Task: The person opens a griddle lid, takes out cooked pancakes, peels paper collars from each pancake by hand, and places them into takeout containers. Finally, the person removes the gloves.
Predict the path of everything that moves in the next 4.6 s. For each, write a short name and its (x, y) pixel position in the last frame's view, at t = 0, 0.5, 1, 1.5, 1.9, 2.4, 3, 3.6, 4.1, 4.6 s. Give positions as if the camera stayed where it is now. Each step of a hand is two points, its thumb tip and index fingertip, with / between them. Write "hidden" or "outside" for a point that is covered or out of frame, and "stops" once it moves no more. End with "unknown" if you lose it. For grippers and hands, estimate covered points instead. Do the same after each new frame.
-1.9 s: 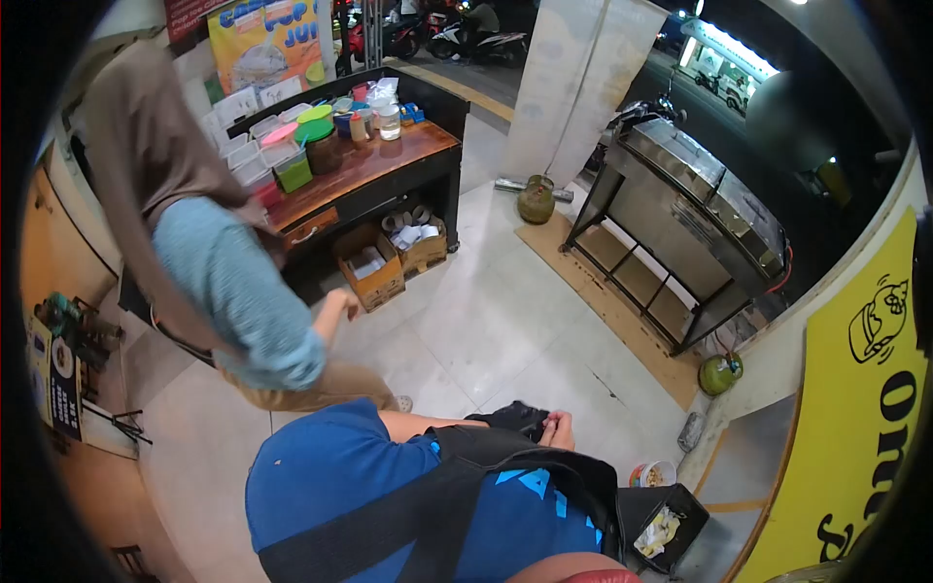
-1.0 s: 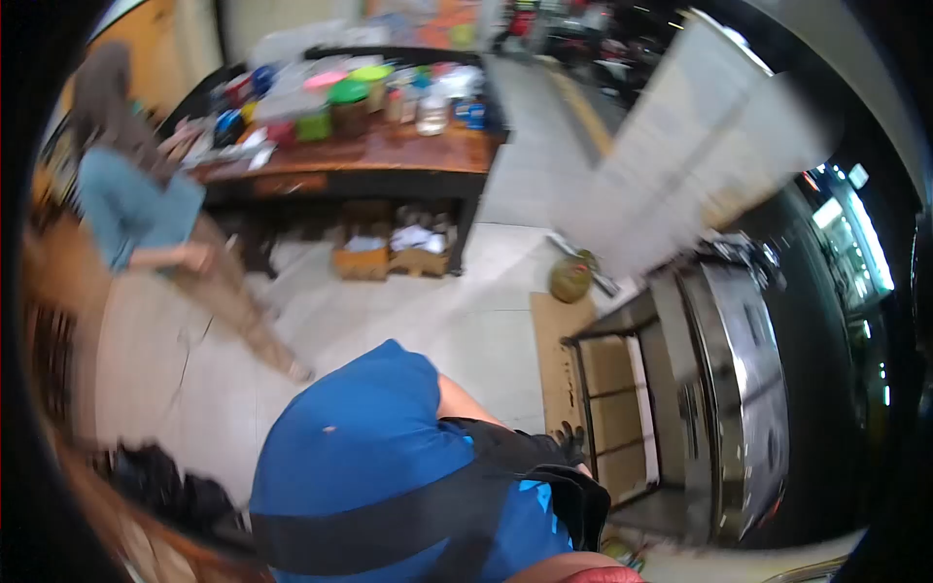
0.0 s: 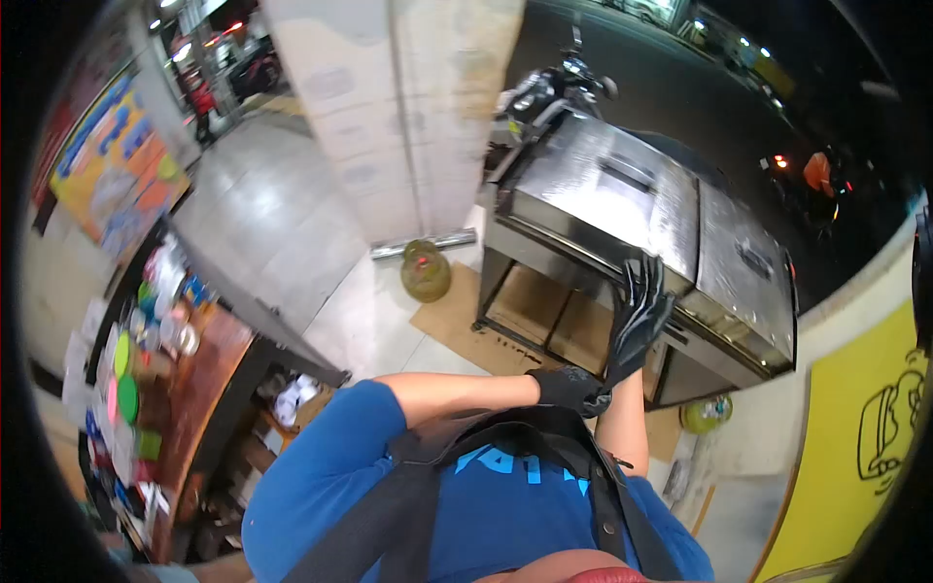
steel griddle lid: (605, 189) (605, 189) (607, 196) (627, 147) (721, 181) (743, 244) (745, 252) (749, 252) (757, 249) (757, 249)
thick souffle pancake: hidden hidden hidden (560, 198) (560, 198) (560, 198) (560, 200) (573, 200) (561, 190) (616, 227)
white paper collar: hidden hidden hidden (557, 221) (557, 221) (557, 221) (566, 218) (573, 215) (567, 193) (634, 225)
left hand: (596, 403)/(581, 400) (524, 304)/(533, 303) (523, 311)/(519, 313) (498, 282)/(505, 288) (542, 254)/(544, 253) (574, 215)/(539, 176) (564, 190)/(538, 189) (580, 183)/(578, 188) (550, 176)/(566, 178) (600, 209)/(620, 218)
right hand: (665, 290)/(642, 260) (636, 176)/(650, 157) (628, 172)/(632, 160) (678, 120)/(682, 114) (769, 142)/(769, 137) (784, 226)/(786, 214) (775, 245)/(776, 231) (776, 235)/(786, 217) (732, 223)/(751, 201) (605, 229)/(623, 223)

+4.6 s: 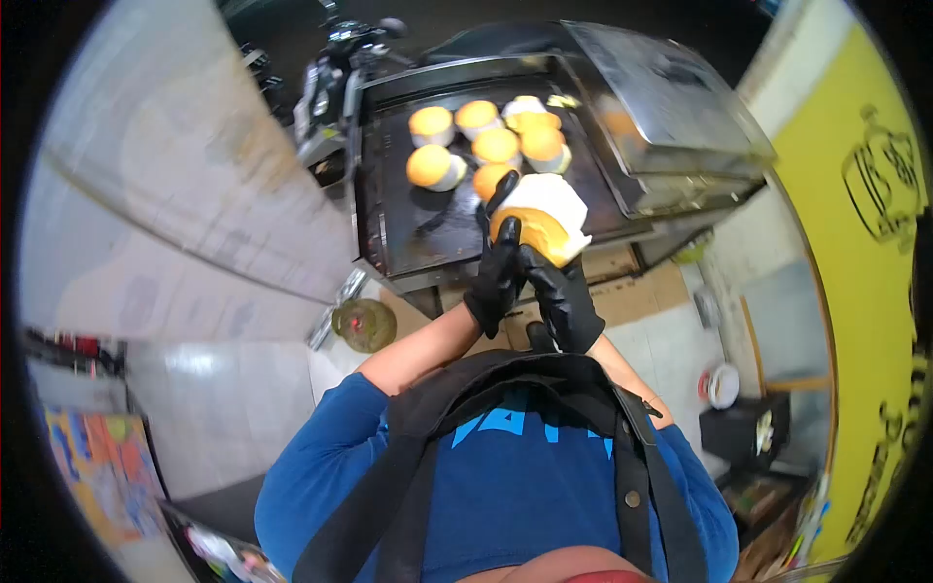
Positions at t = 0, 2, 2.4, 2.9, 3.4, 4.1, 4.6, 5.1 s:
thick souffle pancake: (535, 226) (821, 467) (834, 440) (841, 431) (842, 426) (859, 412) (854, 426) (844, 427)
white paper collar: (551, 201) (816, 467) (841, 452) (854, 447) (853, 441) (866, 380) (851, 411) (838, 396)
left hand: (501, 221)/(527, 202) (831, 460)/(828, 475) (848, 431)/(842, 450) (851, 421)/(847, 437) (839, 442)/(851, 436) (860, 404)/(868, 396) (853, 422)/(860, 427) (845, 404)/(846, 406)
right hand: (532, 261)/(543, 222) (829, 485)/(833, 482) (848, 466)/(847, 463) (861, 459)/(860, 457) (857, 461)/(856, 451) (862, 423)/(848, 412) (863, 410)/(851, 402) (852, 428)/(848, 416)

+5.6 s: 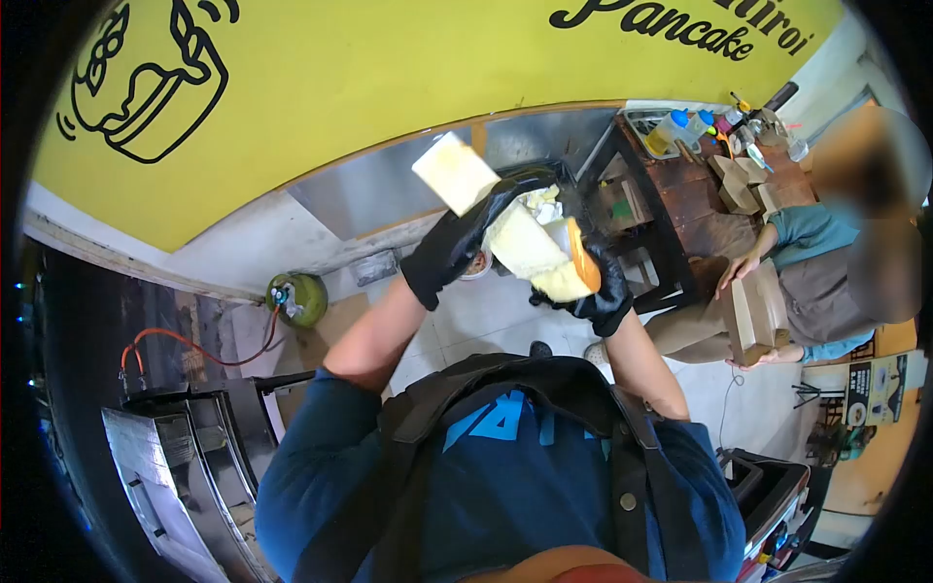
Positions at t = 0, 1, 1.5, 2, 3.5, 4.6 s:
thick souffle pancake: (569, 265) (653, 327) (688, 325) (722, 309) (712, 276) hidden
white paper collar: (474, 189) (573, 177) (571, 202) (571, 202) (571, 202) hidden
left hand: (503, 208)/(522, 180) (593, 177)/(594, 175) (706, 304)/(726, 270) (657, 207)/(682, 225) (571, 228)/(610, 243) (481, 357)/(507, 343)
right hand: (593, 242)/(549, 235) (702, 318)/(660, 297) (733, 326)/(712, 298) (753, 305)/(735, 288) (751, 259)/(726, 249) (752, 325)/(734, 296)

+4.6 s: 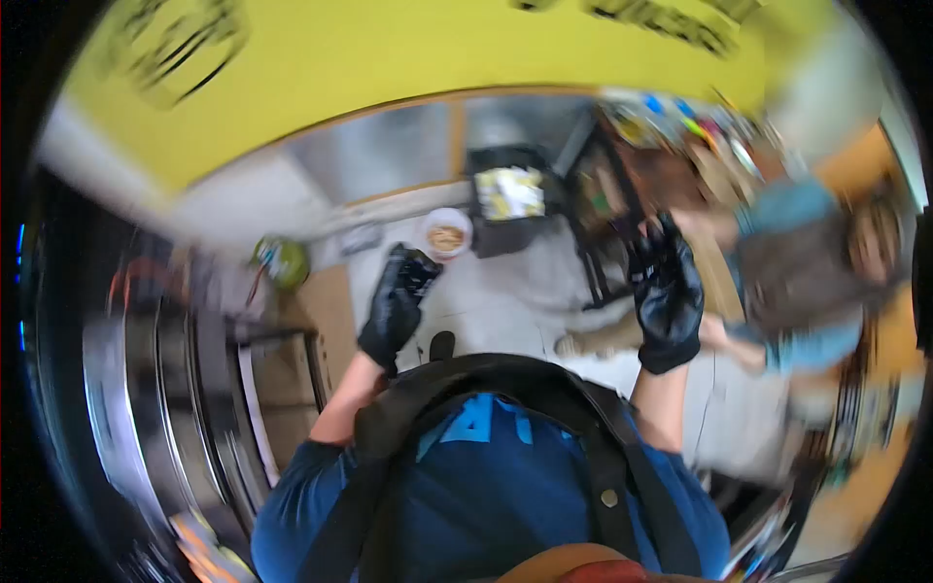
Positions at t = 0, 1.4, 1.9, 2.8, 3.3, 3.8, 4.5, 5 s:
thick souffle pancake: hidden (225, 574) outside (228, 536) (276, 505) (407, 385) (464, 163) (445, 122)
white paper collar: hidden (229, 582) outside (228, 538) (302, 522) (467, 382) (475, 172) (445, 123)
left hand: (394, 269)/(420, 260) (221, 577)/(221, 580) outside (207, 539)/(195, 510) (240, 495)/(269, 480) (372, 386)/(410, 331) (426, 124)/(477, 134) (415, 111)/(447, 108)
right hand: (686, 255)/(662, 223) (226, 521)/(214, 503) (225, 576)/(216, 565) (217, 531)/(212, 522) (289, 523)/(272, 484) (453, 414)/(465, 394) (527, 138)/(518, 111) (447, 138)/(464, 92)

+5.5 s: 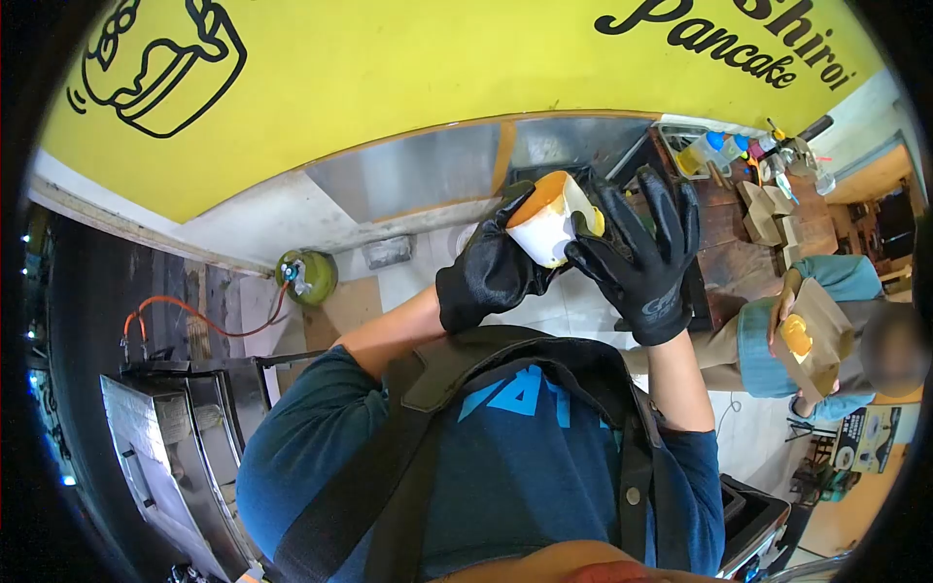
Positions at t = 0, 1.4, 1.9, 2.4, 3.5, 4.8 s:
thick souffle pancake: (551, 217) (544, 221) (526, 200) (520, 197) (539, 210) (544, 274)
white paper collar: (555, 230) (562, 237) (578, 194) (566, 178) (575, 225) (593, 241)
left hand: (529, 185)/(572, 186) (535, 246)/(555, 195) (511, 203)/(530, 183) (500, 201)/(494, 166) (506, 199)/(537, 186) (559, 248)/(579, 252)
right hand: (584, 248)/(595, 209) (556, 251)/(596, 193) (563, 228)/(578, 204) (556, 227)/(577, 201) (589, 238)/(597, 217) (622, 222)/(616, 202)

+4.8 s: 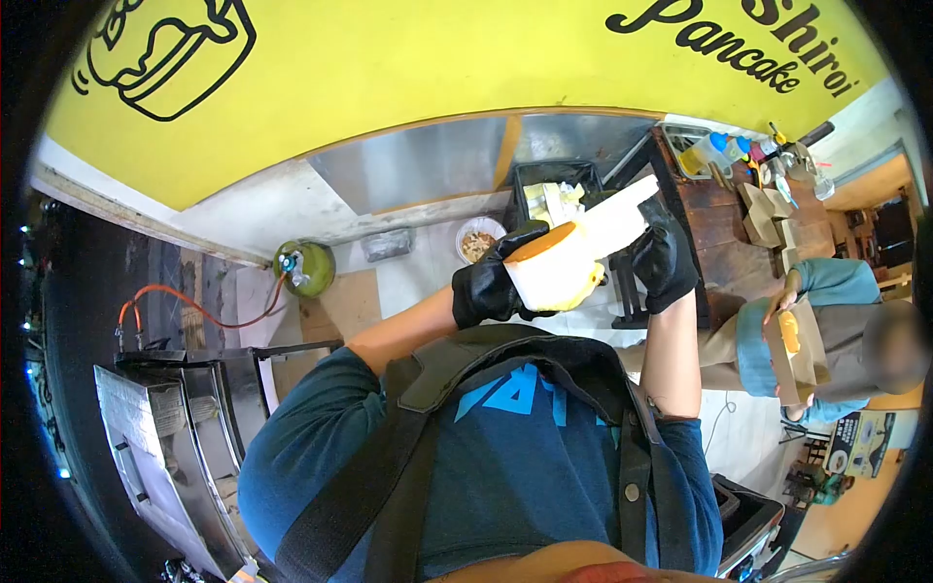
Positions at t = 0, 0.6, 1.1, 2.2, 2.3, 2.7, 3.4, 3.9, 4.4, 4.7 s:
thick souffle pancake: (553, 265) (567, 236) (569, 246) (566, 232) (566, 232) (523, 239) (534, 231) (677, 315) (811, 350) (796, 351)
white paper collar: (598, 236) (565, 240) (596, 212) (620, 203) (623, 202) (634, 175) (574, 205) stops
left hand: (568, 240)/(588, 245) (558, 214)/(587, 210) (569, 206)/(602, 226) (557, 201)/(593, 209) (558, 200)/(594, 208) (524, 193)/(572, 220) (520, 211)/(538, 204) (686, 305)/(698, 267) (795, 317)/(814, 307) (777, 319)/(790, 312)
right hand: (631, 216)/(624, 196) (604, 251)/(591, 230) (632, 216)/(623, 194) (665, 187)/(658, 181) (669, 185)/(660, 179) (693, 149)/(677, 136) (602, 250)/(577, 252) (695, 316)/(680, 295) (829, 349)/(818, 330) (810, 337)/(790, 339)

